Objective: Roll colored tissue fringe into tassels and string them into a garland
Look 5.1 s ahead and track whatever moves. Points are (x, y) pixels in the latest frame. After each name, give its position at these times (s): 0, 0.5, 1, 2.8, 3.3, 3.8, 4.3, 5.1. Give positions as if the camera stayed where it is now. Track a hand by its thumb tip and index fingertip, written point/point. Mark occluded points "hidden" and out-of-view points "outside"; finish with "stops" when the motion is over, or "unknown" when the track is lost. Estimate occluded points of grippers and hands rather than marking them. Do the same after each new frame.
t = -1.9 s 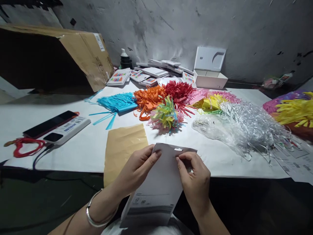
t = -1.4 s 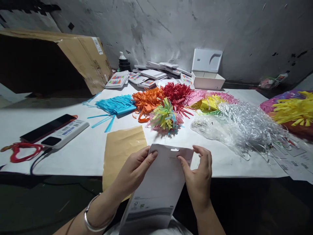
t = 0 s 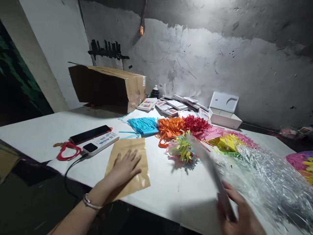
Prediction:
white printed garland package: (171, 193) (165, 180) (162, 176) (187, 203) outside (214, 223) outside outside
multicolored tissue fringe bundle: (182, 149) (187, 146) hidden outside hidden hidden hidden hidden
left hand: (140, 168)/(142, 158) (164, 206)/(175, 192) (161, 193)/(169, 184) (172, 169)/(166, 146) outside/(176, 215) outside/(180, 223) outside/(168, 233) (169, 204)/(165, 188)

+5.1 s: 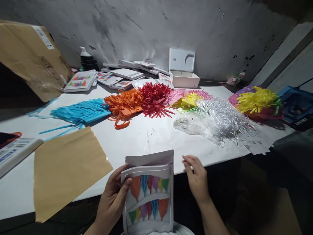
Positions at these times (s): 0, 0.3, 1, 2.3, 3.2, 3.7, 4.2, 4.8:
white printed garland package: (149, 194) (150, 192) (153, 194) (152, 205) (148, 210) (148, 209) (144, 210) (148, 207)
left hand: (130, 178)/(126, 166) (132, 177)/(128, 164) (137, 175)/(135, 162) (145, 179)/(141, 184) (149, 186)/(147, 182) (151, 186)/(154, 177) (152, 182)/(156, 171) (149, 176)/(155, 176)
right hand: (186, 164)/(181, 158) (187, 152)/(184, 156) (190, 177)/(189, 161) (170, 183)/(173, 175) (175, 180)/(169, 185) (176, 182)/(162, 172) (162, 189)/(151, 175) (178, 175)/(167, 163)

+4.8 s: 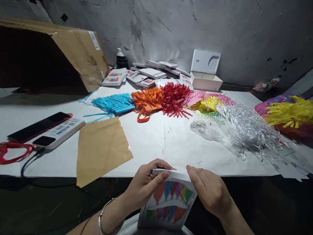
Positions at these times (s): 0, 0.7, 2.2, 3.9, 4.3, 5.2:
white printed garland package: (166, 200) (168, 208) (176, 204) (128, 175) (49, 190) (95, 168)
tan glossy backing sheet: (103, 149) (103, 149) (103, 149) (103, 149) (110, 150) (132, 146)
left hand: (169, 172)/(172, 173) (175, 184)/(178, 167) (180, 183)/(188, 186) (120, 151)/(131, 156) (26, 162)/(50, 168) (103, 134)/(106, 123)
right hand: (196, 178)/(187, 163) (183, 188)/(173, 177) (194, 188)/(182, 174) (145, 149)/(142, 148) (110, 120)/(115, 113) (142, 137)/(143, 133)

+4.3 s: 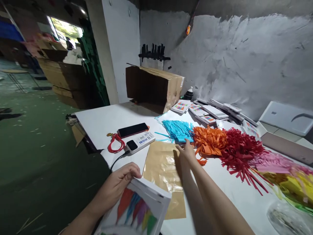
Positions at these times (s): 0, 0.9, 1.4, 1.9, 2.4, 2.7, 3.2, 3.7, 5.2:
white printed garland package: (134, 212) (172, 216) (197, 227) (202, 232) (206, 234) (208, 234) (206, 230) outside outside
tan glossy backing sheet: (164, 175) (195, 196) (208, 206) (216, 218) (212, 204) (210, 209) (212, 207) (220, 216) (222, 217)
left hand: (136, 170)/(138, 181) (186, 172)/(183, 155) (201, 184)/(197, 158) (213, 199)/(221, 190) (208, 195)/(213, 181) (216, 197)/(220, 186) (214, 192)/(218, 183) (221, 199)/(230, 201) (223, 200)/(224, 213)
right hand: (177, 146)/(181, 140) (220, 200)/(218, 192) (223, 202)/(216, 178) (225, 208)/(220, 192) (229, 202)/(223, 187) (229, 206)/(224, 194) (228, 205)/(223, 199) (228, 201)/(223, 197) (235, 206)/(230, 205)

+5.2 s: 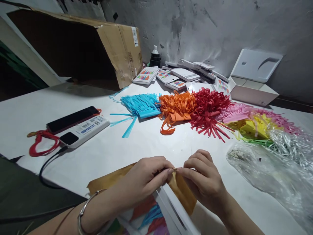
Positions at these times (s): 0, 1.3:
white printed garland package: (152, 215) outside
tan glossy backing sheet: (171, 186) (185, 180)
left hand: (172, 170)/(174, 181) outside/(153, 210)
right hand: (184, 171)/(177, 174) outside/(212, 191)

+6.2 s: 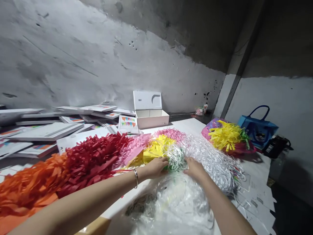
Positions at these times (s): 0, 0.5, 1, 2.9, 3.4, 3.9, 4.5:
green tissue fringe sheet: (176, 164) (177, 160) hidden (133, 135) (89, 173) outside hidden
pile of silvery white ribbons: (210, 162) (214, 162) (215, 166) (212, 167) (214, 172) stops
clear plastic bag: (174, 206) (174, 206) (174, 206) (174, 206) (166, 215) (169, 222) outside
left hand: (167, 172)/(169, 169) (170, 166)/(171, 167) unknown
right hand: (185, 166)/(186, 157) (186, 156)/(187, 152) (185, 167)/(182, 163) (203, 150)/(202, 147) (184, 202)/(179, 207) (135, 211)/(140, 200) unknown

